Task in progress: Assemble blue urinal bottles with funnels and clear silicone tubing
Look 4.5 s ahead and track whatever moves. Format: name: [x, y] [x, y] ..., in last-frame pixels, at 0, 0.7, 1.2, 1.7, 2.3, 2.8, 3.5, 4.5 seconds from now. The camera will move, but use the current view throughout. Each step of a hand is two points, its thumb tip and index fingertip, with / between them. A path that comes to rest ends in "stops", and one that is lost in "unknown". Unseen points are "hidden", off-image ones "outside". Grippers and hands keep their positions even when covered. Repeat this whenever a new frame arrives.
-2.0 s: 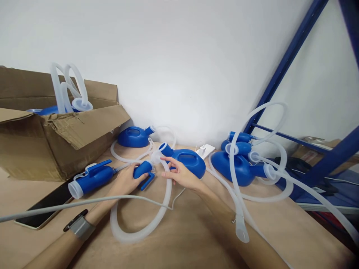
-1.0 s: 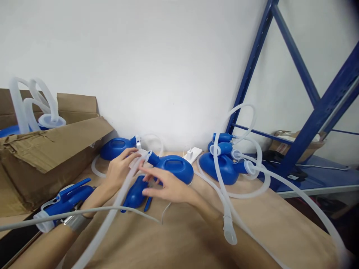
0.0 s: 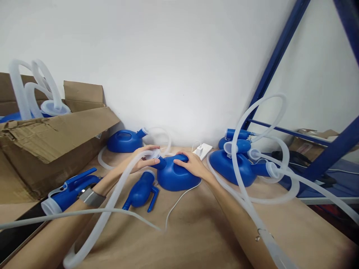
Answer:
clear silicone tube with cap: [126, 175] [122, 178] [127, 186] [131, 190] [131, 190] [127, 182] [121, 180] [121, 181]
left hand: [159, 159]/[160, 149] [155, 172]/[166, 151] [161, 173]/[166, 150] [160, 178]/[160, 147] [160, 176]/[164, 146] [150, 174]/[159, 153] [155, 160]/[155, 159] [156, 161]/[155, 153]
right hand: [174, 160]/[174, 156] [172, 164]/[175, 159] [173, 165]/[177, 161] [173, 166]/[176, 160] [173, 163]/[177, 159] [173, 163]/[178, 161] [170, 162]/[178, 161] [168, 164]/[176, 162]

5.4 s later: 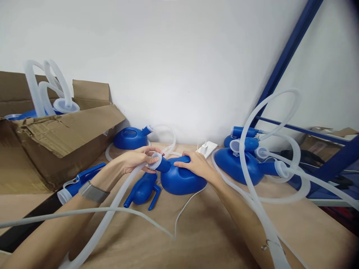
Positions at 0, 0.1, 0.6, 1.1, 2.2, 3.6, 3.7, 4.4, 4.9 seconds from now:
blue urinal bottle: [182, 177] [182, 177] [183, 178] [183, 180] [184, 186] [182, 188] [182, 187] [179, 184] [178, 184]
clear silicone tube with cap: [128, 182] [128, 180] [128, 181] [131, 182] [150, 155] [116, 165] [118, 165] [114, 163] [118, 160]
left hand: [163, 161]/[162, 153] [164, 161]/[162, 154] [162, 160]/[162, 156] [164, 165]/[161, 158] [153, 171]/[151, 153] [162, 156]/[158, 146] [162, 156]/[158, 146] [161, 158]/[153, 148] [162, 156]/[155, 148]
right hand: [173, 162]/[181, 160] [173, 162]/[181, 160] [174, 164]/[181, 161] [174, 165]/[181, 163] [169, 165]/[172, 153] [167, 172]/[171, 146] [167, 168]/[171, 146] [160, 167]/[150, 144] [159, 164]/[151, 145]

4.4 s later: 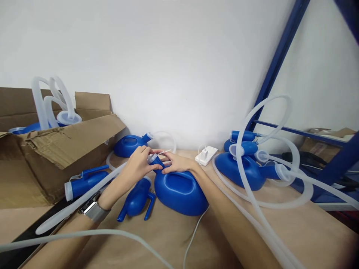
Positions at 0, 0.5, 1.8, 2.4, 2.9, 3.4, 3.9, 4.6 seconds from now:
blue urinal bottle: [181, 192] [180, 192] [181, 191] [180, 192] [181, 191] [181, 192] [184, 191] [175, 183]
clear silicone tube with cap: [115, 173] [119, 170] [120, 171] [122, 172] [124, 174] [122, 171] [132, 174] [135, 164]
left hand: [161, 166]/[153, 156] [162, 164]/[156, 156] [162, 162]/[164, 158] [165, 160]/[163, 158] [163, 158]/[162, 157] [163, 159]/[162, 156] [145, 163]/[150, 155] [145, 159]/[151, 151]
right hand: [161, 175]/[151, 152] [159, 172]/[151, 152] [165, 168]/[158, 157] [161, 170]/[158, 162] [161, 169]/[157, 167] [161, 169]/[156, 165] [164, 171]/[160, 167] [184, 167]/[173, 159]

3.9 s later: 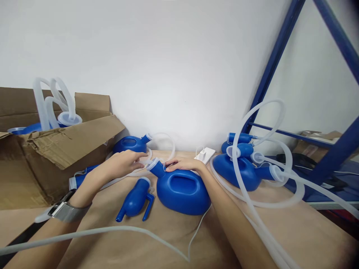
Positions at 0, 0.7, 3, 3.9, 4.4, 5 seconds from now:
blue urinal bottle: [183, 191] [175, 184] stops
blue funnel with handle: [136, 199] [136, 199] [136, 199] [130, 204] [138, 182] [148, 150]
clear silicone tube with cap: [132, 174] [135, 165] [156, 161] [122, 171] [122, 173] [124, 174]
left hand: [145, 163]/[149, 156] [145, 159]/[150, 151] [158, 175]/[159, 164] [147, 197]/[142, 184] unknown
right hand: [164, 171]/[160, 168] [184, 167]/[173, 159] [175, 161]/[181, 166] [187, 158]/[198, 162] [178, 166]/[178, 152] [180, 163]/[184, 167]

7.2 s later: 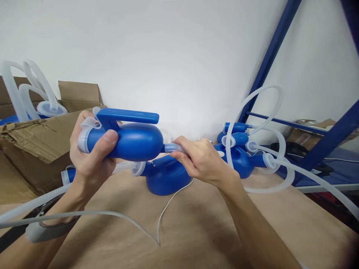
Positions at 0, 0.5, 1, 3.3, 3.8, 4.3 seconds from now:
blue funnel with handle: [128, 141] [128, 147] [99, 117] hidden [130, 131] [114, 122]
clear silicone tube with cap: [121, 167] [117, 169] [103, 170] [115, 169] [116, 169] [110, 170]
metal hose clamp: hidden hidden [162, 119] [166, 137] [164, 138] [149, 127]
left hand: [117, 133]/[101, 131] [120, 147]/[98, 130] [90, 106]/[67, 107] unknown
right hand: [171, 152]/[173, 149] [163, 154]/[166, 152] [182, 134]/[177, 149] [167, 136]/[161, 151] [164, 137]/[159, 152] [166, 157]/[164, 150]

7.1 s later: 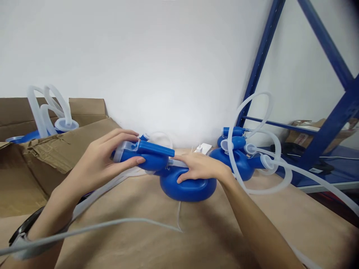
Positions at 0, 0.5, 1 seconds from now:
blue urinal bottle: [188, 184] [192, 139] [204, 85]
blue funnel with handle: [148, 156] [198, 35] outside
clear silicone tube with cap: [117, 180] [240, 158] [232, 115]
metal hose clamp: [169, 162] [192, 111] [232, 22]
left hand: [142, 157]/[141, 142] [121, 148]/[112, 107] [140, 180]/[145, 158]
right hand: [176, 182]/[166, 159] [202, 100]/[203, 95] [218, 49]/[228, 42]

